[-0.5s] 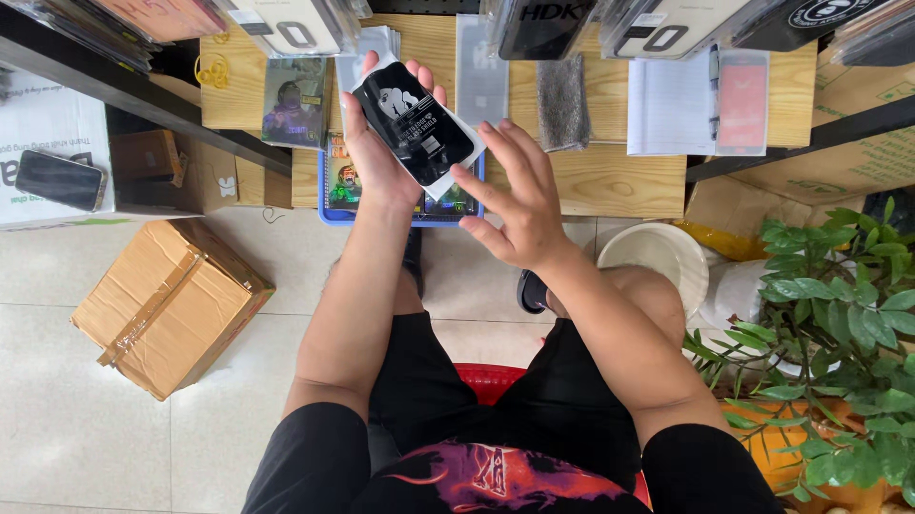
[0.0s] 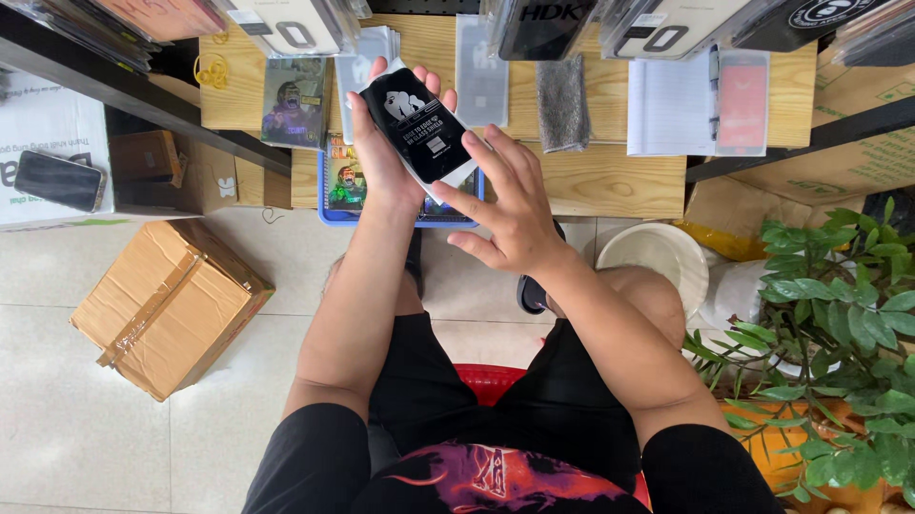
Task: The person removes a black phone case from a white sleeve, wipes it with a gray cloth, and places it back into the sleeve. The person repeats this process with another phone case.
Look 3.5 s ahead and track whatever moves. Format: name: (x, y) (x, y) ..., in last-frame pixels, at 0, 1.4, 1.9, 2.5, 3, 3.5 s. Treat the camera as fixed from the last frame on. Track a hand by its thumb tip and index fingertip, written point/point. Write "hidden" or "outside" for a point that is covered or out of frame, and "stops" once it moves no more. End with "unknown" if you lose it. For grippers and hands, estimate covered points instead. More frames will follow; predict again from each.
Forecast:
black phone case with white print: (416, 126) (477, 148) (493, 199) (499, 195) (504, 191) hidden
white sleeve: (449, 173) (457, 177) (476, 182) (468, 172) (499, 170) (489, 147)
left hand: (350, 90)/(381, 62) (473, 112)/(483, 85) (516, 171)/(520, 106) (506, 152)/(498, 95) (535, 190)/(545, 128) (515, 168)/(507, 84)
right hand: (452, 240)/(433, 187) (476, 203)/(458, 160) (506, 182)/(488, 134) (471, 205)/(506, 108) (526, 150)/(547, 86) (527, 169)/(516, 111)

